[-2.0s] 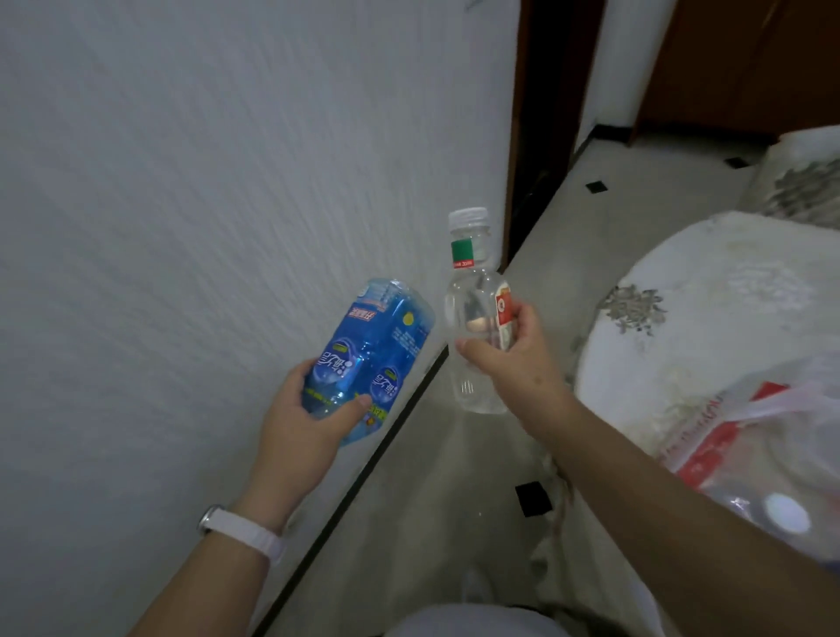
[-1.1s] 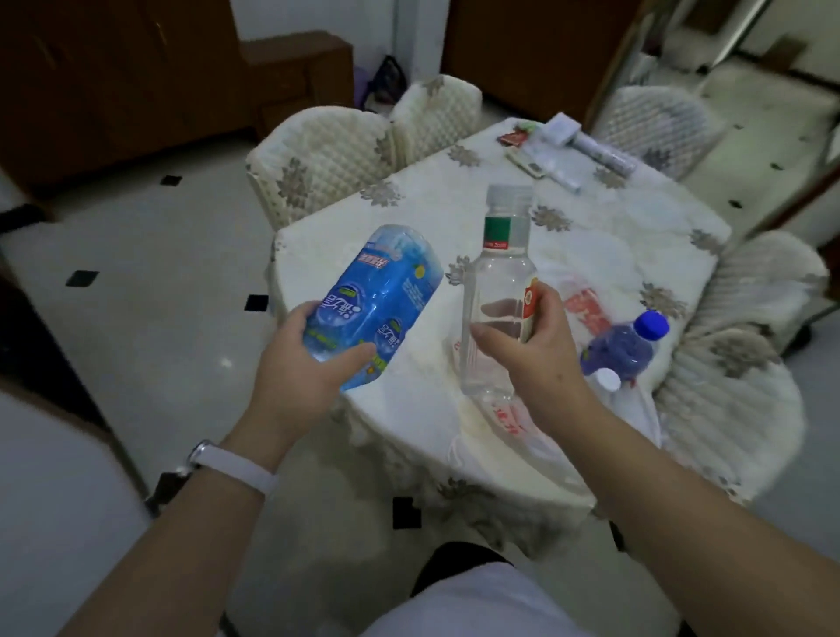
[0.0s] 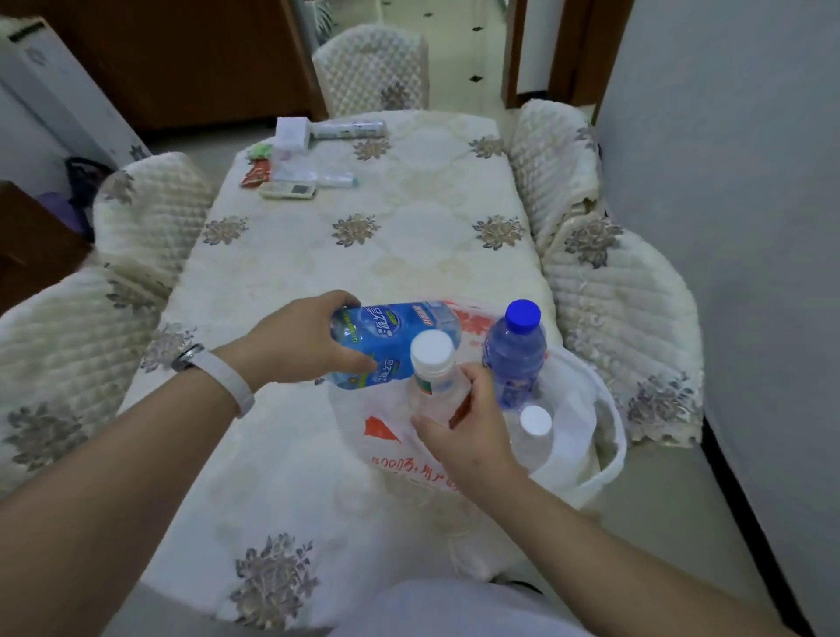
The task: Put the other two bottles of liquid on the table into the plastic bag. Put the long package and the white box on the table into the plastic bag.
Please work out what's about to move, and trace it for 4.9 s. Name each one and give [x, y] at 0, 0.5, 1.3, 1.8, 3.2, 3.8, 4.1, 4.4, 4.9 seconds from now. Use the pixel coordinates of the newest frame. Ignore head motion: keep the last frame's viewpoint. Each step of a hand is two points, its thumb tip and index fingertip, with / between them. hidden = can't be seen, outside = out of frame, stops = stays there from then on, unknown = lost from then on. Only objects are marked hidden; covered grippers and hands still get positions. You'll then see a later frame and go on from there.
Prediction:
light blue bottle with teal cap: [394, 341] [426, 339] [392, 365] [403, 361] [392, 343] stops
clear bottle with green neck label: [438, 385] [446, 381] [370, 443] [380, 454] [373, 457] [371, 459] [371, 459] [371, 459] hidden
left hand: [373, 363]/[364, 310] [399, 345]/[405, 303] [372, 361]/[374, 321] [407, 339]/[418, 303] [334, 395]/[336, 356] [314, 517]/[334, 467] [383, 584]/[403, 522] outside/[604, 596] outside
right hand: [413, 413]/[443, 376] [411, 397]/[450, 370] [343, 464]/[380, 431] [353, 462]/[391, 432] [359, 467]/[376, 414] [382, 556]/[421, 509] outside/[510, 577] outside outside

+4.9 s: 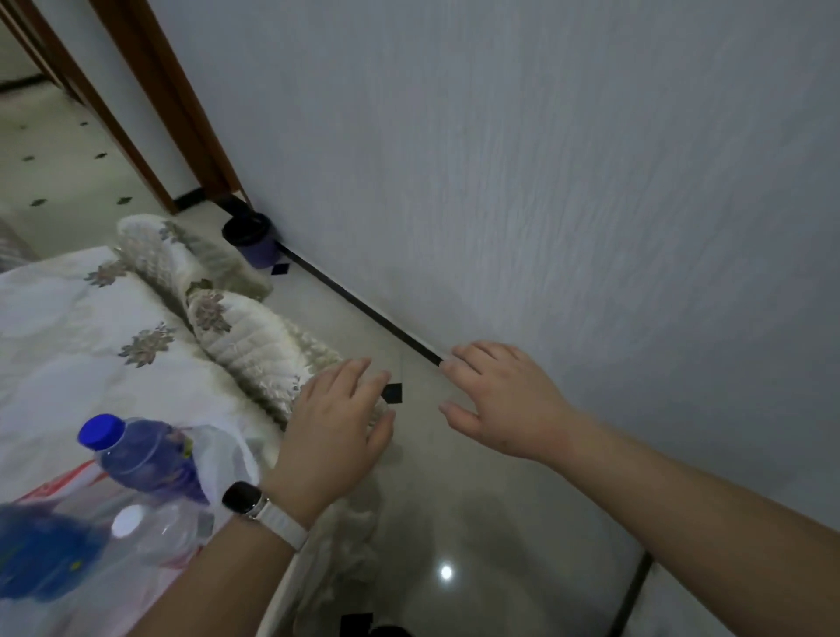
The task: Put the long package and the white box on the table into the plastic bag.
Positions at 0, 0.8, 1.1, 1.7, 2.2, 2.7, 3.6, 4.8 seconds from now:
left hand: [385, 413]/[379, 381] [369, 222]/[366, 207] [345, 177]/[335, 160] [237, 161]/[225, 156] [171, 147]/[159, 140] [127, 119]/[112, 116] [41, 124]/[26, 121] outside
right hand: [446, 403]/[455, 373] [397, 212]/[401, 197] [366, 159]/[364, 147] [257, 145]/[254, 137] [190, 131]/[186, 124] [139, 107]/[132, 105] [50, 104]/[43, 103] outside

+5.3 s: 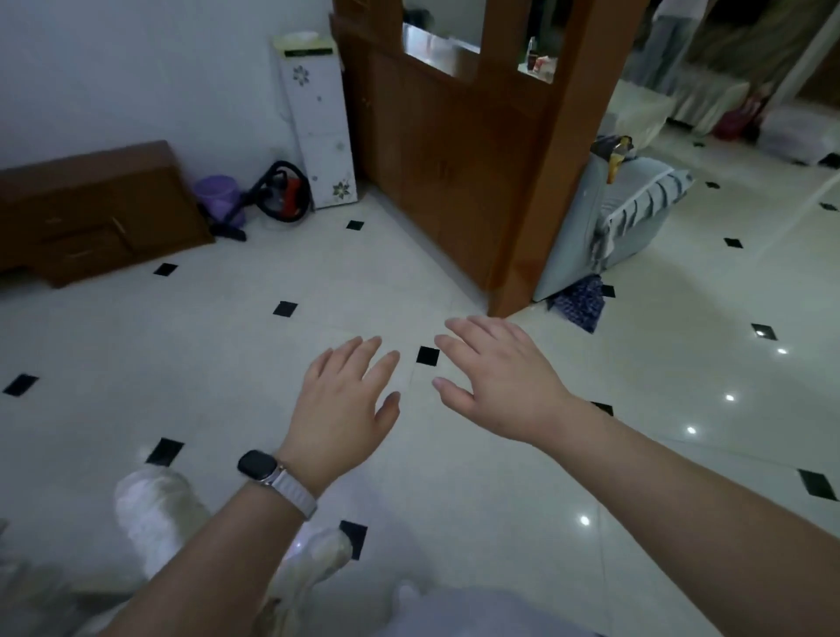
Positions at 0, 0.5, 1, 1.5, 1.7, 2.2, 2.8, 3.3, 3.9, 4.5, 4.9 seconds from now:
left hand: [390, 397]/[384, 360] [285, 306]/[273, 288] [171, 256]/[146, 237] outside outside outside outside outside outside outside outside
right hand: [439, 381]/[444, 346] [319, 273]/[319, 257] [216, 230]/[202, 218] [24, 257]/[8, 249] outside outside outside outside outside outside outside

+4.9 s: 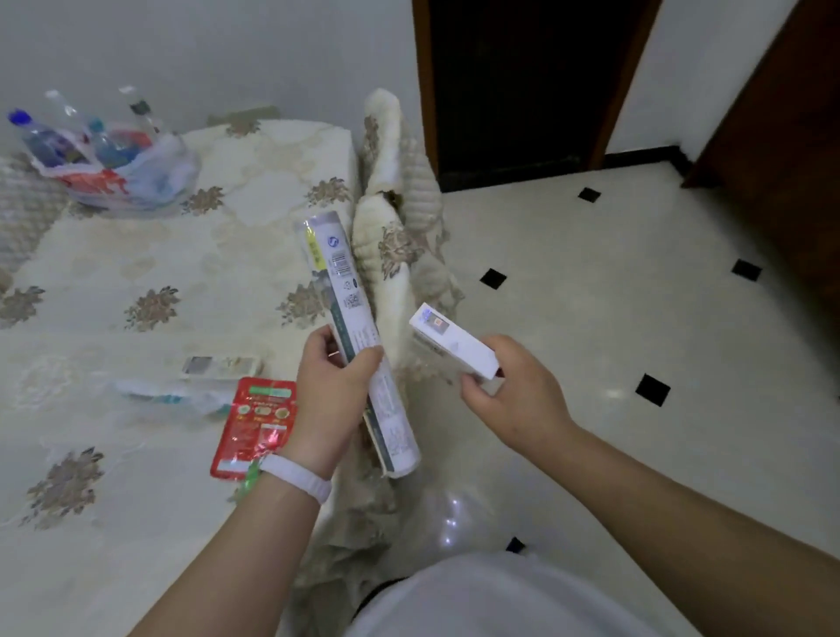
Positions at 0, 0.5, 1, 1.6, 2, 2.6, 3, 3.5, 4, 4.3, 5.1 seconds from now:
long narrow package: [358, 344] [540, 269] [535, 167] [477, 109] [466, 61] [415, 44] [364, 22] [341, 16] [303, 3] [278, 26] [160, 61]
small white box: [454, 345] [646, 296] [613, 153] [547, 88] [530, 40] [466, 18] outside outside outside outside [174, 27]
left hand: [375, 347]/[355, 332] [568, 274]/[550, 251] [546, 164]/[535, 150] [488, 100]/[477, 97] [477, 50]/[467, 43] [425, 28]/[412, 28] [372, 10]/[363, 8] [348, 3]/[339, 3] outside [282, 10]/[271, 12] [161, 44]/[148, 46]
right hand: [467, 375]/[470, 359] [656, 324]/[667, 308] [619, 169]/[627, 155] [553, 95]/[558, 82] [537, 42]/[541, 35] [474, 18]/[474, 10] outside outside outside outside [184, 28]/[175, 20]

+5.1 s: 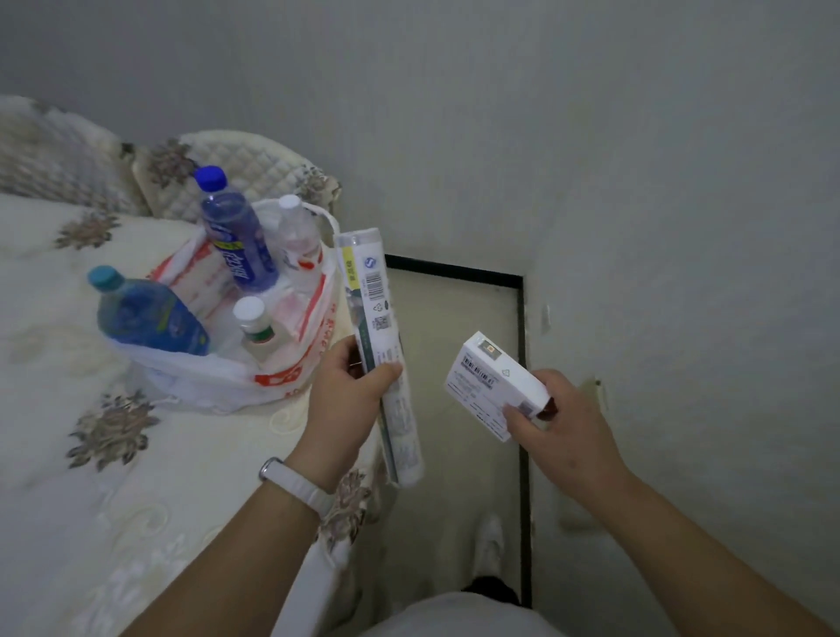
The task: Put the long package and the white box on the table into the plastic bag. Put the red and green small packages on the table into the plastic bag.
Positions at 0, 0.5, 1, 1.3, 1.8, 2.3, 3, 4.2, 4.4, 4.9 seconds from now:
long narrow package: [381, 357] [360, 209] [164, 150] [141, 207] [169, 239] [246, 265] [269, 296] [269, 296] hidden hidden
small white box: [495, 384] [473, 250] [352, 225] [269, 206] [249, 284] [283, 281] [312, 242] hidden hidden hidden
left hand: [393, 364]/[382, 336] [376, 225]/[359, 206] [209, 169]/[172, 172] [176, 226]/[139, 216] [202, 262]/[174, 242] [257, 285]/[251, 274] [259, 251]/[223, 244] outside outside unknown
right hand: [508, 409]/[517, 389] [484, 269]/[484, 253] [368, 237]/[365, 226] [291, 216]/[286, 206] [272, 289]/[263, 275] [303, 280]/[295, 278] [328, 234]/[317, 236] outside outside unknown

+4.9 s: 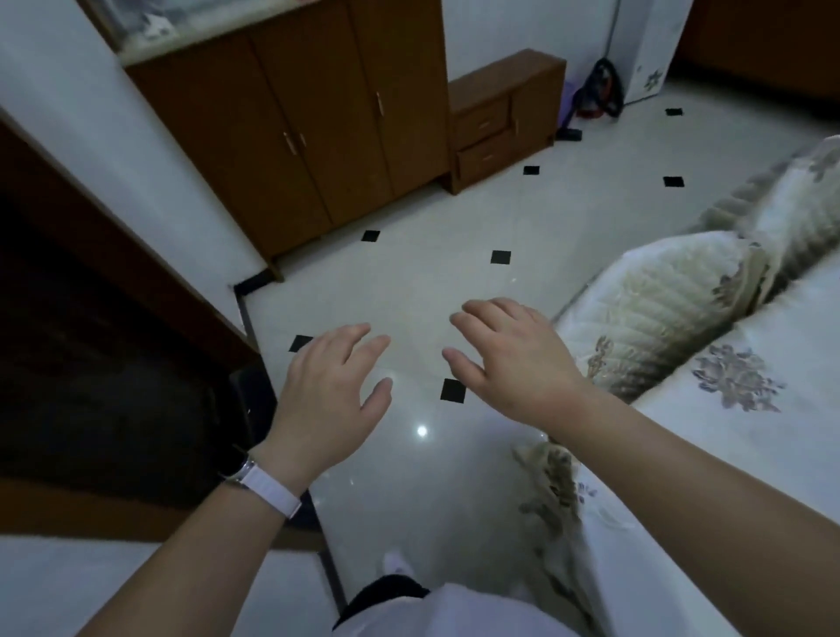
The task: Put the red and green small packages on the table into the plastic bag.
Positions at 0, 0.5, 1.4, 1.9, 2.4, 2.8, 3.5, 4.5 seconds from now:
left hand: [383, 380]/[379, 342] [304, 257]/[308, 234] [396, 113]/[400, 104] [459, 86]/[468, 81] [494, 42]/[508, 38] [557, 36]/[572, 33] outside outside
right hand: [453, 349]/[465, 326] [342, 236]/[362, 228] [433, 107]/[447, 107] [489, 85]/[504, 90] [514, 45]/[534, 49] [582, 42]/[602, 49] [763, 4]/[787, 12] outside

